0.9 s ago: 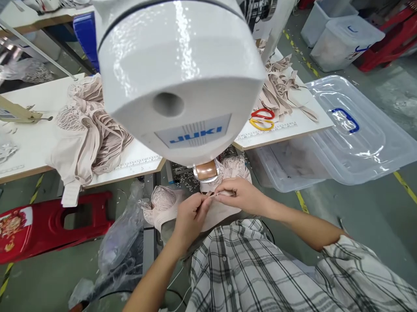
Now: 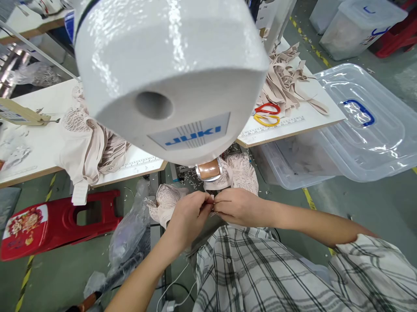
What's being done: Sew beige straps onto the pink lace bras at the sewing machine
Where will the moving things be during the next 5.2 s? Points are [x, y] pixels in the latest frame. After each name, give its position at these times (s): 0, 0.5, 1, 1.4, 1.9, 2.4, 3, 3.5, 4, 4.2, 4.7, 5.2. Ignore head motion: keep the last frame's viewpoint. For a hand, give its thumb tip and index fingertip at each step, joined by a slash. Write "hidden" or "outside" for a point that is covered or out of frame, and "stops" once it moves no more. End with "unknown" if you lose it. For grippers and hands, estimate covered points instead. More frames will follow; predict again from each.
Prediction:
pink lace bra: [236, 178] [233, 178] [230, 196] [230, 200] [229, 201] [227, 190] [221, 193] [223, 189] [244, 180] hidden hidden hidden
beige strap: [214, 205] [218, 196] [220, 185] [228, 183] [228, 185] [215, 166] hidden hidden hidden hidden hidden hidden
left hand: [207, 202]/[211, 207] [214, 193]/[217, 196] [211, 192]/[215, 193] [214, 191]/[218, 191] [217, 188]/[218, 193] [204, 180]/[207, 173] [196, 184]/[205, 171] [201, 180]/[209, 170] [207, 179]/[209, 162] [206, 181]/[208, 162] [208, 181]/[206, 163] [204, 183]/[202, 168]
right hand: [216, 210]/[219, 215] [218, 202]/[214, 206] [222, 184]/[220, 190] [222, 187]/[221, 193] [223, 189]/[217, 193] [217, 167]/[225, 175] [213, 169]/[206, 168] [220, 172]/[215, 158] [215, 155]/[201, 149] [214, 154]/[201, 147] [215, 153]/[203, 148] [213, 153]/[205, 145]

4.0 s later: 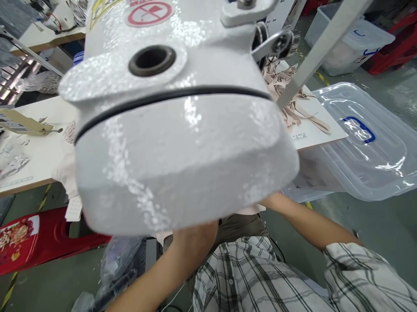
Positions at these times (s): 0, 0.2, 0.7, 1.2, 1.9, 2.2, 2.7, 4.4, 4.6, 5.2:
pink lace bra: [249, 210] hidden hidden hidden [231, 211] [197, 266] [177, 252] [215, 230] [217, 231] [213, 227]
red and yellow scissors: [271, 138] [271, 138] [271, 138] [271, 138] hidden hidden hidden [275, 158] [260, 217] [219, 236]
beige strap: hidden hidden hidden hidden hidden [184, 228] [157, 220] hidden hidden hidden
left hand: [210, 206]/[212, 186] [209, 208]/[211, 186] [211, 207]/[209, 187] [206, 208]/[205, 190] [209, 214]/[212, 213] [172, 244]/[184, 241] [151, 237]/[161, 233] [192, 218]/[198, 228] [193, 216]/[199, 218] [196, 220]/[201, 224]
right hand: [219, 179]/[204, 172] [218, 178]/[204, 170] [219, 177]/[206, 173] [217, 179]/[208, 170] [225, 201]/[227, 201] [189, 252]/[196, 250] [155, 222]/[165, 220] [268, 153]/[272, 154] [263, 208]/[259, 198] [226, 230]/[221, 220]

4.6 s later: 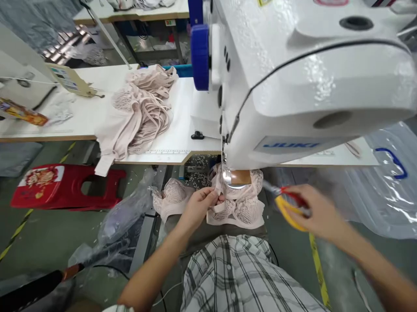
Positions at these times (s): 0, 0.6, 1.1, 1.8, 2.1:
pink lace bra: [240, 208] [235, 205] [231, 207] [236, 204] [242, 206]
red and yellow scissors: [288, 203] [245, 211] [242, 211] [259, 207] [289, 160]
left hand: [221, 190]/[222, 195] [221, 196]/[223, 201] [220, 190]/[219, 199] [213, 187]/[215, 192] [208, 187]/[213, 185]
right hand: [285, 202]/[282, 192] [243, 213]/[240, 203] [239, 217]/[237, 202] [254, 209]/[251, 200] [278, 155]/[279, 152]

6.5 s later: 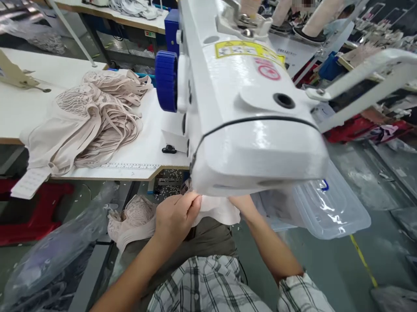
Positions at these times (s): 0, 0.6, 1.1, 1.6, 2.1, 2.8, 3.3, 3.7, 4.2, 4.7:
pink lace bra: [216, 210] [225, 235] [230, 232] [207, 233] [211, 225] [235, 256] [230, 256] [223, 267] [222, 272] [218, 260]
beige strap: hidden [244, 239] [247, 252] [184, 224] hidden hidden hidden hidden hidden hidden
beige strap: hidden hidden hidden hidden hidden hidden [260, 186] [246, 201] [236, 222] [232, 216]
left hand: [197, 196]/[195, 208] [222, 241]/[219, 234] [208, 233]/[208, 241] [194, 238]/[191, 241] [177, 219]/[174, 223] [234, 241]/[219, 250] [225, 226]/[211, 238] [221, 235]/[212, 244] [227, 240]/[216, 253] [216, 231]/[207, 247]
right hand: [217, 180]/[213, 176] [225, 252]/[226, 251] [222, 261]/[228, 263] [232, 209]/[226, 200] [257, 219]/[256, 225] [254, 143]/[255, 144] [260, 165]/[259, 183] [246, 194]/[242, 209] [234, 207]/[232, 206] [234, 233]/[227, 231]

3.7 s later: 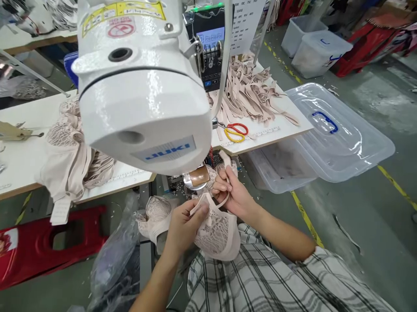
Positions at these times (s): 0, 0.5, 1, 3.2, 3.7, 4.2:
pink lace bra: [216, 231] [216, 234] [210, 226] hidden hidden [210, 199]
beige strap: [225, 169] [222, 191] [216, 186] hidden hidden hidden
left hand: [207, 205]/[206, 215] [216, 208]/[212, 222] [205, 204]/[202, 219] [191, 180]/[194, 177] [192, 178]/[195, 176] [195, 180]/[197, 178]
right hand: [223, 163]/[224, 178] [217, 178]/[216, 178] [216, 200]/[215, 200] unknown

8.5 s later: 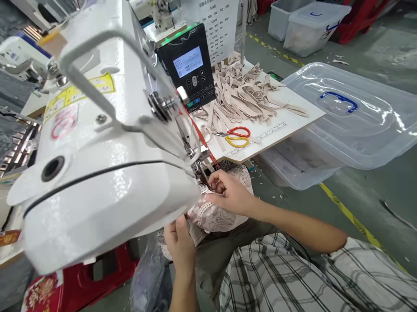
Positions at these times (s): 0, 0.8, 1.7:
pink lace bra: [216, 212] [254, 256] [194, 297]
beige strap: hidden [224, 236] [104, 299]
left hand: [177, 213]/[182, 210] [216, 233]/[230, 235] [31, 299]/outside
right hand: [204, 198]/[209, 186] [230, 250]/[228, 246] [225, 252]/[231, 252]

